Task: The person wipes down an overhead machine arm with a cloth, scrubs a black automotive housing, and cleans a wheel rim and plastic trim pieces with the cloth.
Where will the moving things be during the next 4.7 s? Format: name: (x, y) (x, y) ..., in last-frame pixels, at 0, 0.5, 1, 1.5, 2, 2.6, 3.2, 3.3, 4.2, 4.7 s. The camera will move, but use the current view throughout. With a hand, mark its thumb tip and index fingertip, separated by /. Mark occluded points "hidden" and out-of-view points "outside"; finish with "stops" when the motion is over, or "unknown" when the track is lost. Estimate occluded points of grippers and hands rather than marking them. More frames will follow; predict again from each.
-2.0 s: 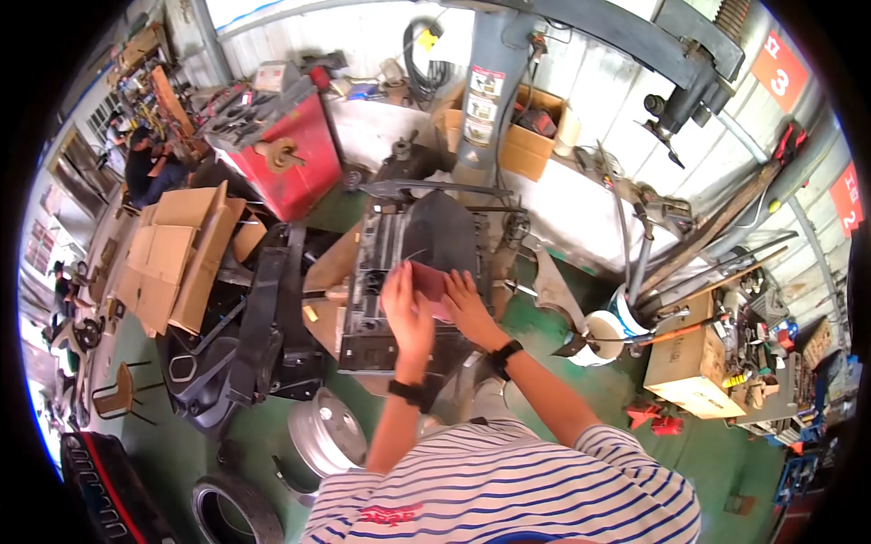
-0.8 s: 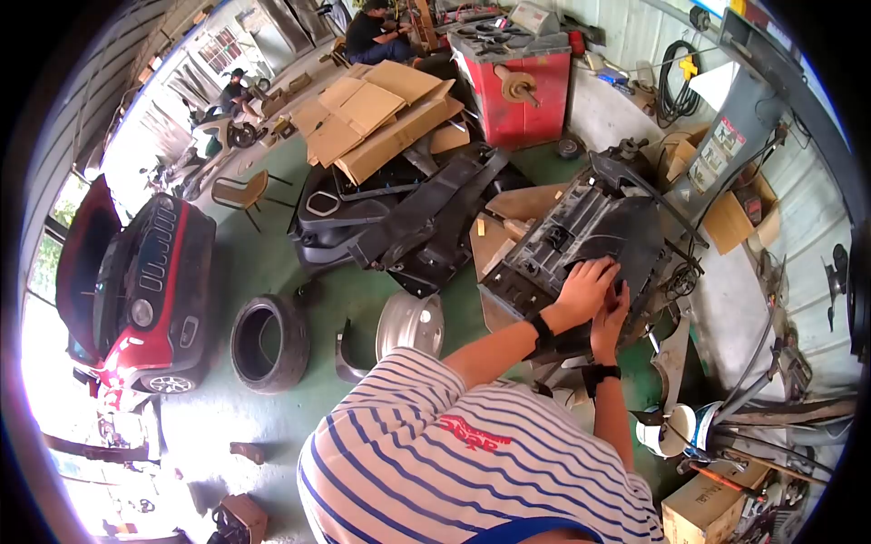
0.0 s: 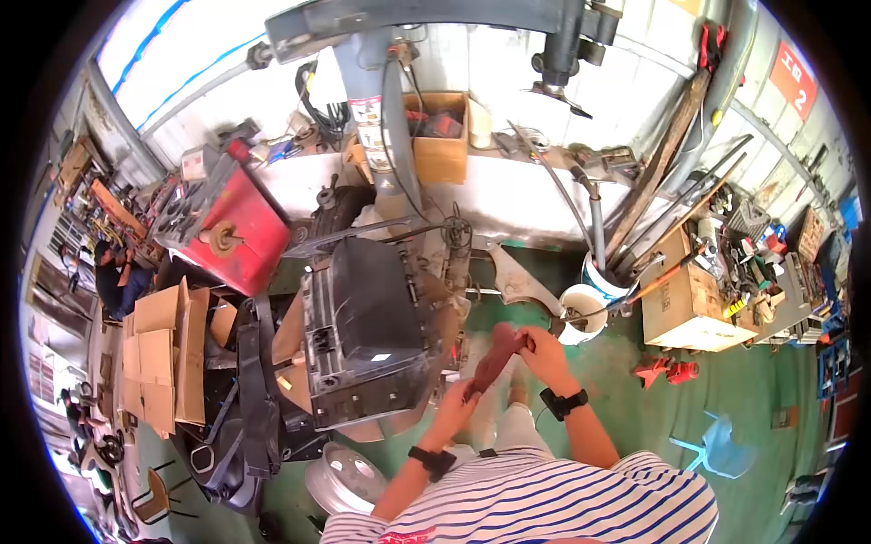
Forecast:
maroon cleaning cloth: (495, 358) (595, 285) (564, 99) (555, 100) (555, 101) (557, 106) (558, 111) (553, 115) (562, 44) (553, 97)
left hand: (478, 395)/(475, 379) (569, 295)/(565, 288) (546, 105)/(541, 98) (546, 97)/(543, 76) (556, 98)/(541, 80) (539, 98)/(531, 86) (537, 95)/(531, 85) (534, 96)/(527, 83) (558, 64)/(546, 53) (549, 126)/(539, 105)
right hand: (521, 351)/(520, 340) (616, 282)/(620, 275) (572, 103)/(584, 85) (556, 106)/(566, 90) (558, 107)/(563, 90) (561, 105)/(565, 85) (570, 114)/(569, 97) (565, 127)/(564, 107) (553, 53)/(567, 28) (550, 116)/(543, 94)

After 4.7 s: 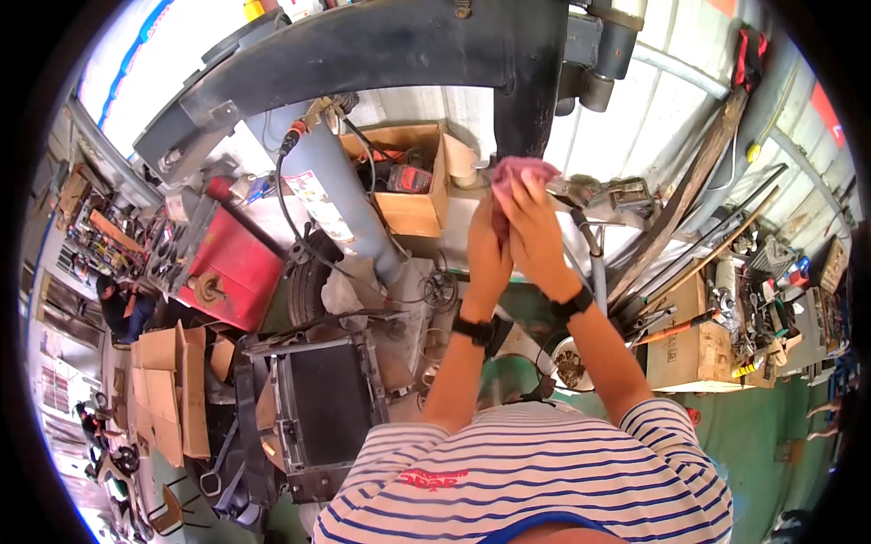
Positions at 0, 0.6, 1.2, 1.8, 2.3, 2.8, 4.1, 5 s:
maroon cleaning cloth: (519, 181) (575, 209) (557, 230) (566, 231) (566, 244) (564, 315) (398, 431) (301, 418)
left hand: (512, 227)/(498, 193) (555, 223)/(537, 200) (543, 214)/(550, 204) (554, 225)/(558, 218) (556, 237)/(559, 228) (557, 327)/(553, 319) (398, 440)/(398, 440) (318, 447)/(310, 448)
right hand: (511, 218)/(497, 187) (577, 213)/(601, 167) (554, 198)/(563, 182) (565, 214)/(573, 182) (571, 221)/(581, 193) (567, 310)/(577, 286) (387, 423)/(363, 408) (303, 423)/(286, 399)

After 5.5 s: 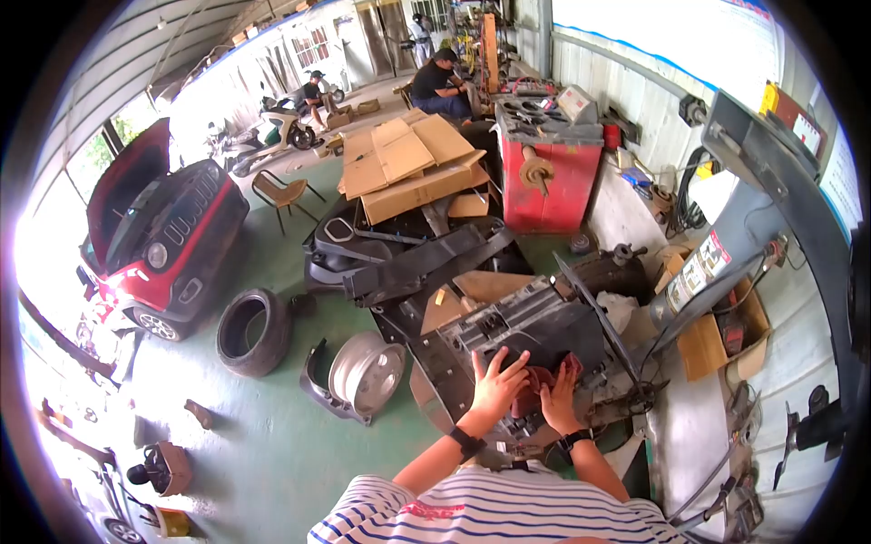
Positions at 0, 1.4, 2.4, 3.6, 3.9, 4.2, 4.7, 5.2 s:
maroon cleaning cloth: (542, 382) (523, 343) (533, 336) (543, 340) (537, 365) (530, 362) (532, 364) (538, 387)
left hand: (524, 383)/(523, 373) (521, 362)/(506, 344) (524, 357)/(511, 350) (532, 372)/(520, 340) (535, 381)/(529, 353) (530, 394)/(531, 365) (527, 395)/(528, 368) (534, 413)/(537, 388)
right hand: (542, 386)/(561, 363) (528, 349)/(527, 337) (532, 346)/(530, 337) (543, 372)/(541, 349) (551, 404)/(548, 381) (540, 366)/(547, 357) (543, 355)/(548, 358) (548, 381)/(552, 382)

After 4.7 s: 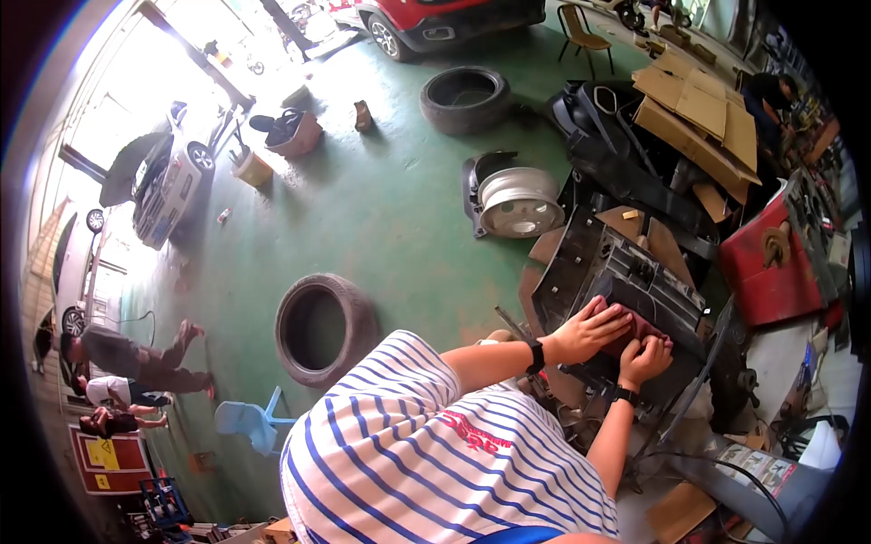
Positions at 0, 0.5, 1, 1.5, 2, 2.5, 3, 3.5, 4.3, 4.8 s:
maroon cleaning cloth: (631, 329) (611, 350) (636, 365) (647, 368) (644, 370) (598, 313) (576, 307) (550, 290) (648, 314) (647, 318)
left hand: (599, 343)/(626, 327) (584, 360)/(610, 349) (592, 365)/(620, 366) (632, 348)/(649, 348) (626, 352)/(643, 357) (579, 281)/(588, 290) (537, 292)/(568, 308) (547, 264)/(556, 272) (617, 313)/(645, 309) (622, 312)/(650, 306)
right hand: (645, 335)/(644, 342) (621, 357)/(621, 362) (635, 370)/(640, 371) (624, 370)/(650, 358) (618, 369)/(644, 363) (580, 326)/(609, 336) (576, 328)/(597, 331) (547, 312)/(566, 308) (615, 303)/(644, 312) (615, 321)/(643, 329)

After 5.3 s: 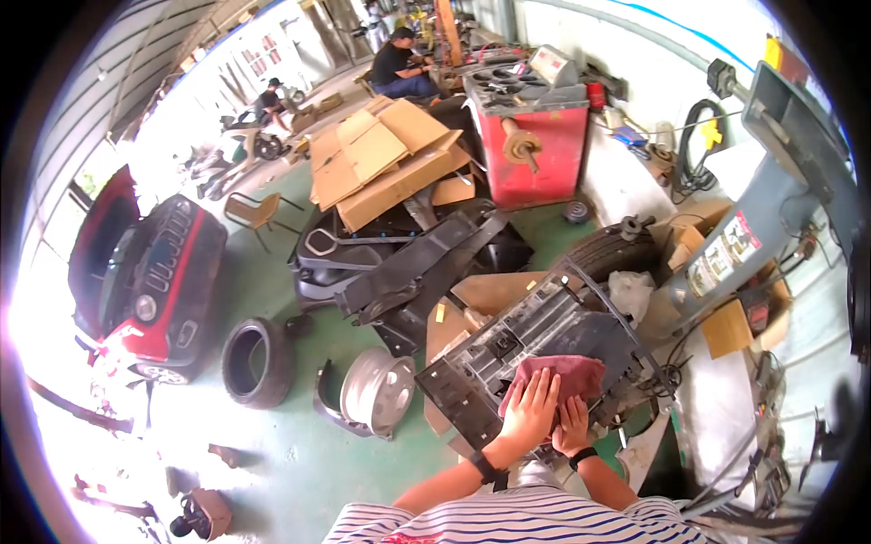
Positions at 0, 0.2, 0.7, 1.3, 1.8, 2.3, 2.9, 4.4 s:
maroon cleaning cloth: (561, 381) (561, 380) (559, 373) (557, 384) (552, 382) (547, 380) (533, 389) (523, 388)
left hand: (551, 402)/(554, 375) (555, 403)/(554, 373) (572, 381)/(551, 361) (547, 357)/(536, 357) (546, 399)/(530, 380) (544, 403)/(534, 385) (492, 425)/(496, 405) (511, 389)/(520, 367)
right hand: (554, 425)/(556, 404) (553, 428)/(555, 409) (565, 391)/(564, 369) (551, 344)/(561, 346) (559, 375)/(557, 366) (558, 382)/(554, 368) (554, 406)/(567, 392) (498, 412)/(513, 386)

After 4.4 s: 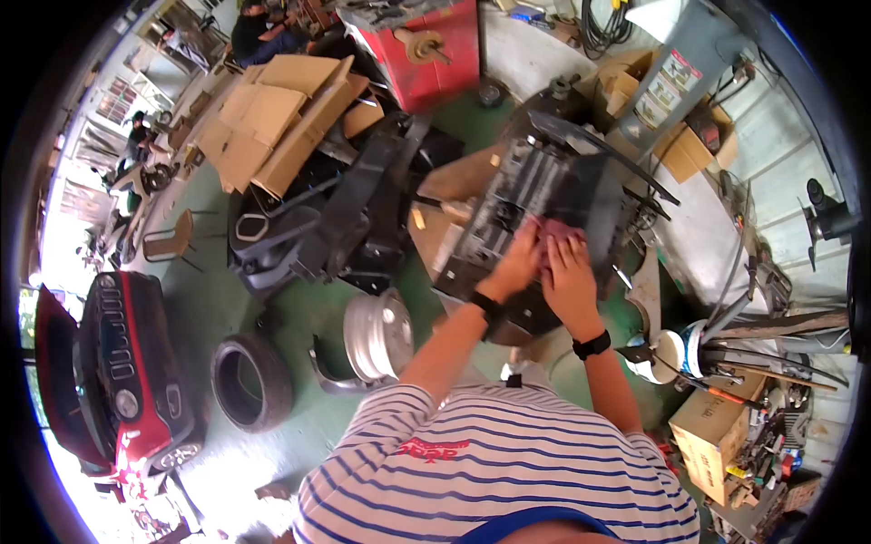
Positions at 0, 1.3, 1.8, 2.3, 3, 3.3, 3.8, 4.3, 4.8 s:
maroon cleaning cloth: (557, 239) (528, 227) (561, 183) (541, 185) (502, 196) (484, 187) (466, 165) (482, 166) (501, 175)
left hand: (541, 248)/(539, 225) (511, 265)/(520, 238) (518, 224)/(525, 215) (465, 53)/(498, 41) (409, 70)/(459, 50) (363, 71)/(421, 39) (360, 71)/(397, 30) (375, 72)/(412, 32) (408, 82)/(437, 47)
right hand: (547, 271)/(552, 238) (508, 239)/(514, 216) (533, 194)/(550, 176) (529, 188)/(545, 173) (509, 206)/(523, 188) (497, 189)/(514, 170) (474, 179)/(488, 150) (485, 184)/(499, 156) (508, 193)/(524, 165)

